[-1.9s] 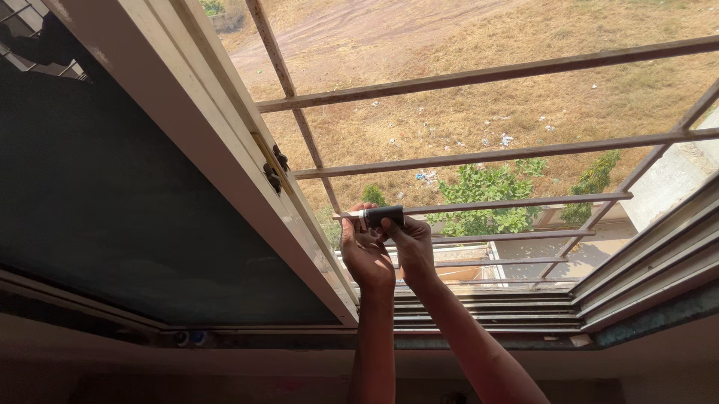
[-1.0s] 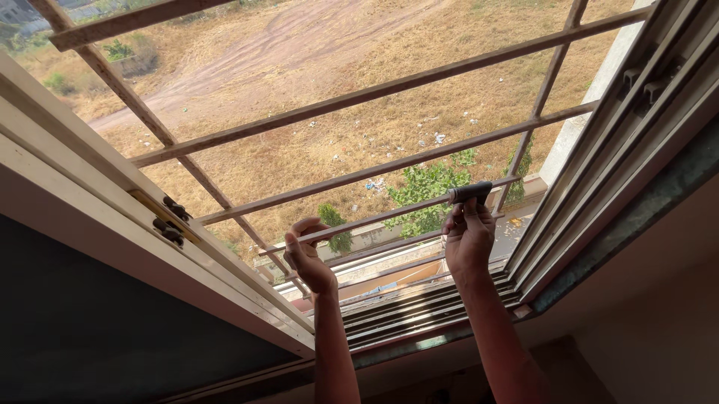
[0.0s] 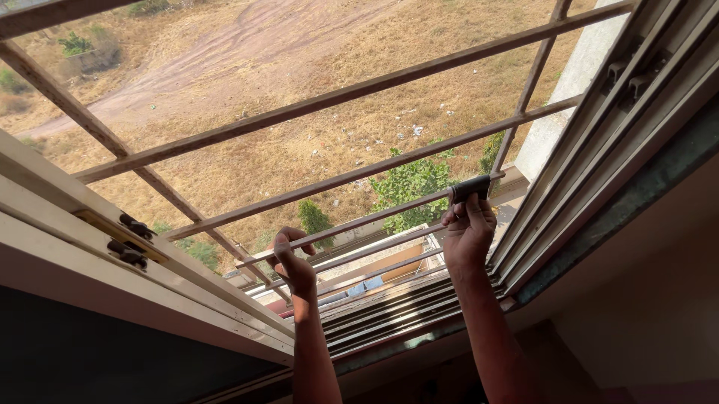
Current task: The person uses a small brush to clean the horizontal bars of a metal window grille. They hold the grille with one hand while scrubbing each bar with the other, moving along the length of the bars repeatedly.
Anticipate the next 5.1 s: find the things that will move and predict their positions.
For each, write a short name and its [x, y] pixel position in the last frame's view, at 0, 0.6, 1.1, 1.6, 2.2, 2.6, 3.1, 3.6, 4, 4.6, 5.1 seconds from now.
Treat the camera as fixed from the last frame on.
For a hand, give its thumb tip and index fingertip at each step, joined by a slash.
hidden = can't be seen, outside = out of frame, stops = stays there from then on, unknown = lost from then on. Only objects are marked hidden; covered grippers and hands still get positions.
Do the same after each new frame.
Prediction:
small black brush: [470, 189] [456, 191] [440, 196] [423, 201] [397, 214] [394, 214] [387, 217] [378, 219] [371, 222] [347, 227] [345, 231]
left hand: [278, 237]/[307, 244] [278, 237]/[307, 250] [278, 239]/[304, 253] [279, 237]/[302, 256] [278, 238]/[302, 256] [278, 237]/[300, 257] [277, 236]/[300, 255] [278, 237]/[300, 257] [277, 237]/[300, 258] [267, 253]/[294, 252] [263, 259]/[287, 249]
right hand: [477, 193]/[465, 192] [463, 192]/[454, 196] [447, 200]/[437, 200] [431, 205]/[421, 204] [404, 216]/[393, 221] [401, 218]/[389, 220] [393, 220]/[382, 221] [386, 223]/[375, 226] [379, 225]/[368, 226] [357, 231]/[345, 236] [354, 234]/[343, 236]

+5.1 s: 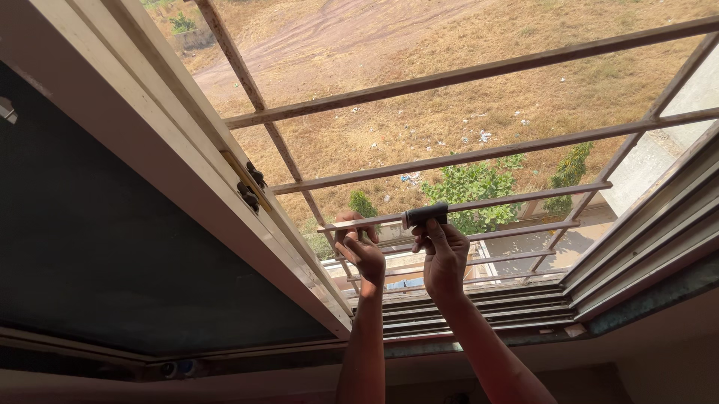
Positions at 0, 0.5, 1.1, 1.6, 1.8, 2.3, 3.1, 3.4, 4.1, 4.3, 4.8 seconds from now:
small black brush: [426, 215] [415, 218] [406, 218] [386, 222] [379, 222] [415, 217] [544, 197] [437, 216] [518, 200] [494, 208] [497, 206]
left hand: [344, 228]/[366, 224] [349, 228]/[369, 222] [346, 226]/[365, 222] [342, 218]/[354, 221] [365, 222]/[357, 225] [349, 230]/[359, 221] [376, 207]/[403, 216] [380, 205]/[407, 222] [377, 203]/[396, 217] [377, 206]/[396, 221] [377, 212]/[397, 222]
right hand: [435, 220]/[423, 221] [424, 222]/[412, 223] [414, 222]/[401, 226] [396, 226]/[384, 231] [386, 226]/[376, 237] [424, 219]/[415, 228] [552, 203]/[543, 206] [446, 217]/[439, 224] [526, 205]/[519, 207] [503, 212]/[496, 218] [509, 210]/[500, 210]

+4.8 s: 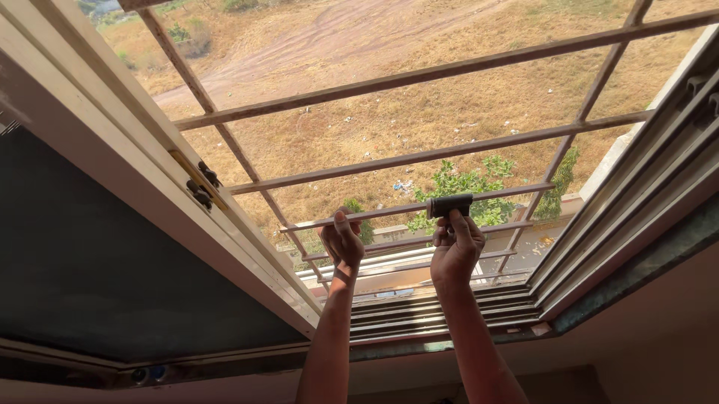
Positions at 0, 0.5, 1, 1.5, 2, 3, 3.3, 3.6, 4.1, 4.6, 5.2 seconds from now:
small black brush: [449, 205] [528, 192] [516, 195] [515, 195] [506, 195] [502, 196] [500, 197] [491, 198] [477, 199] [477, 202] [469, 204]
left hand: [335, 211]/[359, 223] [337, 213]/[362, 223] [337, 212]/[362, 222] [339, 212]/[362, 224] [336, 212]/[360, 224] [352, 216]/[364, 226] [414, 247]/[388, 247] [383, 244]/[386, 250] [384, 242]/[385, 251] [386, 240]/[384, 251] [388, 235]/[390, 247]
right hand: [460, 209]/[452, 209] [537, 200]/[524, 202] [524, 200]/[514, 201] [522, 195]/[515, 198] [515, 196]/[507, 197] [510, 196]/[503, 200] [512, 196]/[504, 199] [502, 196]/[495, 195] [489, 198]/[483, 199] [489, 197]/[482, 205] [482, 199]/[475, 202]

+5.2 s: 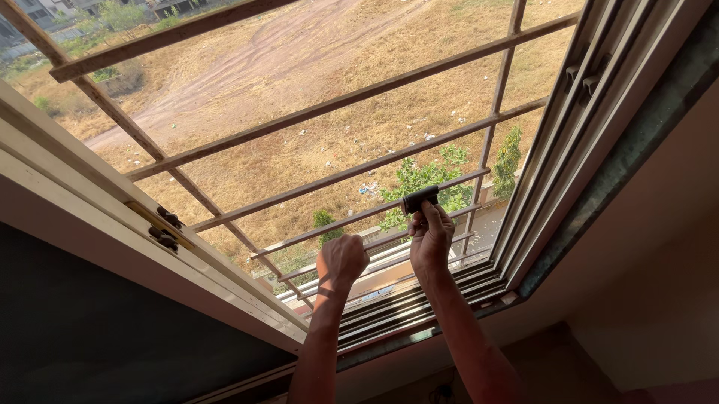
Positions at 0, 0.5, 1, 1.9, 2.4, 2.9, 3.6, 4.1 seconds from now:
small black brush: [419, 200] [410, 203] [403, 206] [383, 213] [372, 218] [358, 223] [348, 226] [336, 230]
left hand: [354, 241]/[359, 252] [353, 242]/[357, 254] [354, 241]/[357, 254] [350, 239]/[354, 250] [350, 243]/[353, 250] [358, 242]/[354, 252] [359, 243]/[356, 254] [321, 230]/[334, 227]
right hand: [429, 194]/[423, 198] [418, 196]/[413, 200] [412, 201]/[404, 204] [391, 207]/[386, 210] [380, 212]/[375, 216] [365, 218]/[359, 222] [356, 224]/[350, 228] [345, 232]/[340, 238]

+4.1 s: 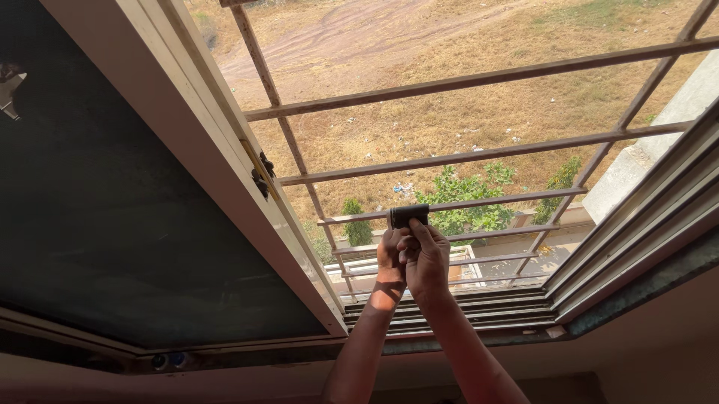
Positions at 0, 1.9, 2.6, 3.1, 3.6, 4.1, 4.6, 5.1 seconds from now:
small black brush: [409, 217] [419, 213] [549, 198] [549, 198] [540, 200] [518, 201] [524, 200] [526, 198]
left hand: [391, 213]/[406, 212] [419, 230]/[415, 229] [415, 228]/[418, 232] [415, 230]/[420, 231] [414, 226]/[420, 229] [431, 244]/[442, 228] [516, 204]/[523, 202] [514, 206]/[521, 200]
right hand: [418, 220]/[411, 225] [428, 218]/[421, 218] [561, 197]/[553, 201] [560, 201]/[552, 205] [550, 202]/[540, 203] [525, 203]/[514, 202] [551, 208]/[535, 217] [538, 201]/[534, 182]

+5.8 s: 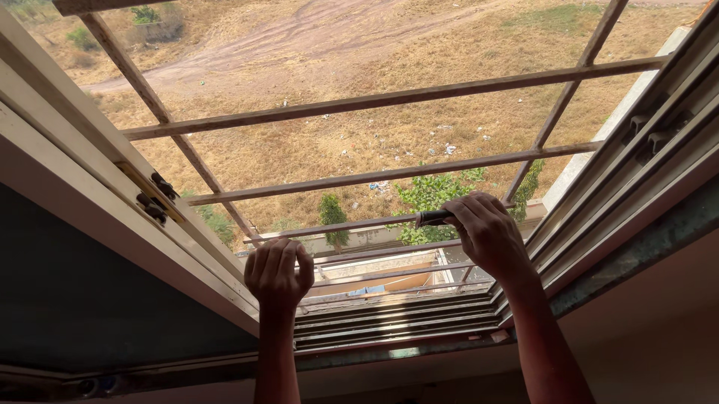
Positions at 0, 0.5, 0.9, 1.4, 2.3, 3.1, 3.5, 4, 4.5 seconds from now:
small black brush: [437, 217] [452, 214] [429, 220] [440, 217] [416, 220] [386, 223] [368, 226] [342, 231] [318, 235]
left hand: [296, 243]/[295, 244] [252, 130]/[234, 112] [244, 115]/[233, 130] [231, 105]/[234, 123] stops
right hand: [445, 219]/[447, 204] [464, 214]/[464, 203] [440, 220]/[438, 207] [452, 218]/[452, 206] [427, 220]/[426, 209] [395, 226]/[394, 213] [377, 228]/[376, 219] [354, 233]/[353, 223] [330, 235]/[329, 228]

